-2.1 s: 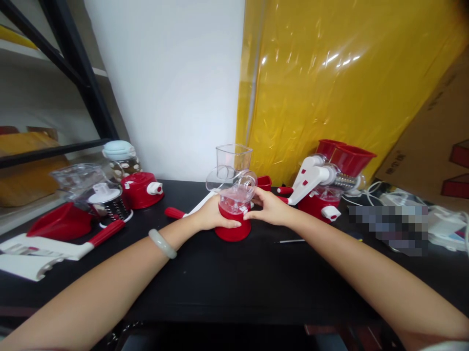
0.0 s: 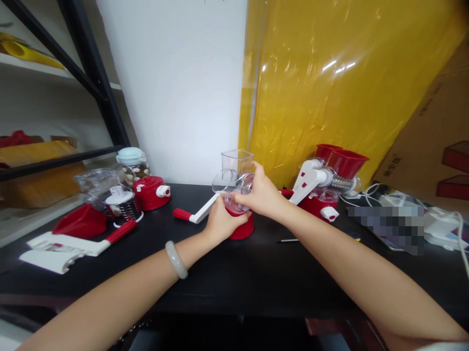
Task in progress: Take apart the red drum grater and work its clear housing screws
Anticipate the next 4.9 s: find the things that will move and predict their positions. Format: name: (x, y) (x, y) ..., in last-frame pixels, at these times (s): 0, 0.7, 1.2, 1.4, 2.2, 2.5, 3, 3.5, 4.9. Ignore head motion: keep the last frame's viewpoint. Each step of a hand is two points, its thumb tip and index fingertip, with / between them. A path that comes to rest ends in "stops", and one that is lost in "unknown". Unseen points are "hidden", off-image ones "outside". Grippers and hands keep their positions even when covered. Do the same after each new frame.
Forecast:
clear plastic grater housing: (235, 179) (263, 154) (297, 161) (286, 163) (271, 196) (263, 205) (262, 207) (265, 204) (264, 200)
red grater suction base: (240, 224) (237, 216) (240, 215) (237, 212) (226, 205) (226, 206) (228, 208) (223, 197) (204, 188)
left hand: (249, 213)/(233, 198) (248, 214)/(228, 191) (249, 222)/(230, 188) (246, 218)/(227, 185) (235, 206)/(216, 180) (235, 206)/(218, 182) (237, 210)/(221, 185) (230, 196)/(211, 175) (215, 187)/(197, 174)
right hand: (229, 196)/(245, 160) (268, 167)/(273, 151) (311, 163)/(304, 165) (297, 165)/(293, 168) (279, 202)/(280, 189) (270, 213)/(271, 197) (268, 219)/(271, 201) (271, 210)/(271, 195) (268, 203)/(271, 194)

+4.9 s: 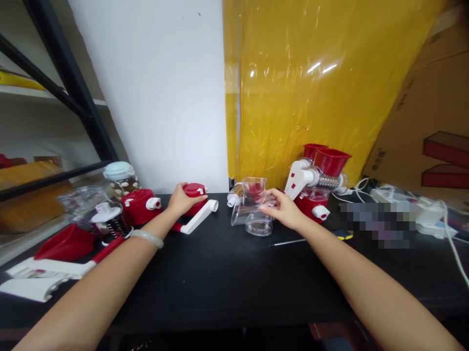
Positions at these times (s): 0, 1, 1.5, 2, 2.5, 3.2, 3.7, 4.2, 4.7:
clear plastic grater housing: (254, 206) (249, 220) (229, 211) (229, 213) (229, 216) (225, 208) (199, 228) (196, 232) (200, 235)
red grater suction base: (194, 198) (184, 195) stops
black and yellow screwdriver: (331, 236) (331, 236) (331, 236) (331, 236) (331, 236) (319, 235) (308, 229) (286, 232) (290, 235)
left hand: (207, 195)/(188, 184) (236, 237)/(248, 222) (223, 224)/(220, 197) (223, 224)/(220, 201) (223, 225)/(222, 203) (223, 208)/(228, 180) (216, 209)/(221, 193) (213, 213)/(218, 198) (216, 216)/(221, 200)

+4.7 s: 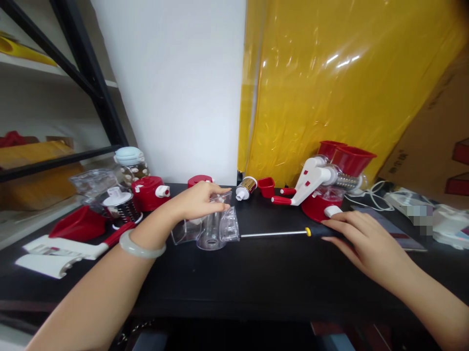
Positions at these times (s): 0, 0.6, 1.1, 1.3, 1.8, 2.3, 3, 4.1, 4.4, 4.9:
clear plastic grater housing: (210, 225) (213, 231) (212, 229) (212, 230) (211, 232) (212, 232) (212, 233) (212, 231) (215, 232) (219, 237)
black and yellow screwdriver: (307, 232) (307, 232) (307, 225) (308, 229) (308, 232) (310, 235) (310, 238) (309, 237) (313, 233) (315, 237)
left hand: (228, 207)/(232, 192) (231, 211)/(235, 204) (229, 209)/(232, 209) (230, 210)/(231, 210) (232, 211)/(239, 200) (232, 212)/(232, 212) (232, 211)/(230, 213) (231, 211)/(238, 201) (237, 209)/(236, 210) (246, 214)/(241, 218)
right hand: (327, 237)/(322, 226) (329, 231)/(322, 226) (338, 220)/(324, 221) (338, 226)/(323, 223) (331, 234)/(322, 222) (337, 235)/(330, 228) (340, 243)/(339, 239) (333, 225)/(331, 227) (336, 223)/(335, 222) (340, 232)/(339, 229)

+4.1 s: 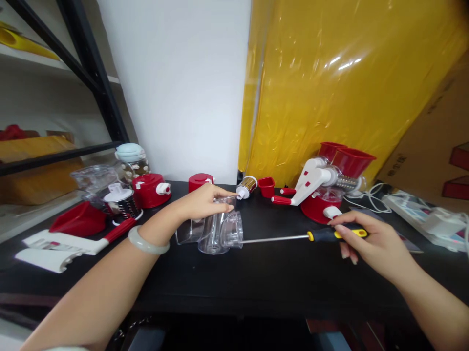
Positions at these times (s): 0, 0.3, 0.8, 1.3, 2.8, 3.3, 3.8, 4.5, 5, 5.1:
clear plastic grater housing: (213, 229) (216, 230) (220, 235) (228, 234) (213, 180) (219, 184) (225, 185) (228, 192) stops
black and yellow screwdriver: (309, 236) (312, 233) (314, 236) (312, 244) hidden hidden hidden (300, 159) (298, 162) (298, 162)
left hand: (232, 209)/(239, 200) (238, 208)/(237, 208) (247, 213)/(242, 217) (228, 260)/(240, 209) (228, 210)/(192, 168) (228, 213)/(202, 170) (231, 213)/(222, 166) (235, 217)/(225, 173) stops
right hand: (333, 225)/(331, 227) (336, 223)/(335, 222) (339, 232)/(338, 229) (335, 245)/(336, 242) unknown

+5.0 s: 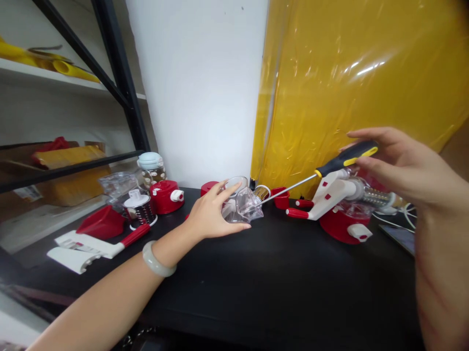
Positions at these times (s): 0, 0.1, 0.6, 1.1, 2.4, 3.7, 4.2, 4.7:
black and yellow screwdriver: (317, 174) (318, 173) (323, 178) (326, 175) (328, 177) (333, 171) (329, 171) (320, 173)
left hand: (246, 228)/(239, 184) (247, 228)/(239, 184) (251, 235)/(243, 188) (250, 231)/(241, 186) (253, 236)/(250, 191) (252, 234)/(248, 189) stops
right hand: (353, 160)/(348, 138) (350, 164)/(345, 141) (354, 142)/(358, 156) (366, 170)/(368, 144) (363, 135)/(362, 156) (380, 143)/(375, 134) (370, 157)/(379, 131) unknown

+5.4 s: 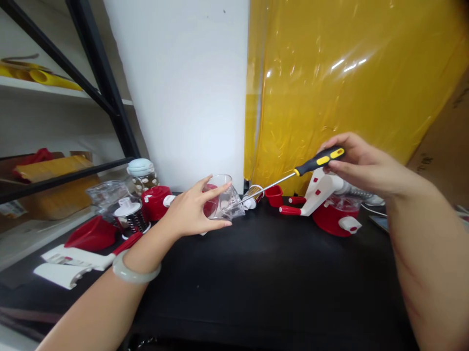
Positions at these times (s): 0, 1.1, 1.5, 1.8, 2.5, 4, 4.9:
clear plastic grater housing: (223, 199) (217, 213) (218, 218) (220, 222) (216, 221) (215, 218) (215, 202)
black and yellow screwdriver: (296, 173) (295, 216) (291, 222) (295, 225) (289, 226) (292, 223) (293, 175)
left hand: (230, 225)/(227, 185) (218, 237)/(226, 197) (219, 243)/(229, 206) (220, 248)/(230, 209) (215, 245)/(225, 208) (217, 242)/(225, 205) (224, 222)/(219, 190)
right hand: (327, 165)/(324, 149) (316, 212)/(307, 210) (309, 225)/(304, 220) (313, 227)/(310, 224) (307, 233)/(306, 223) (311, 226)/(309, 219) (308, 146)/(317, 148)

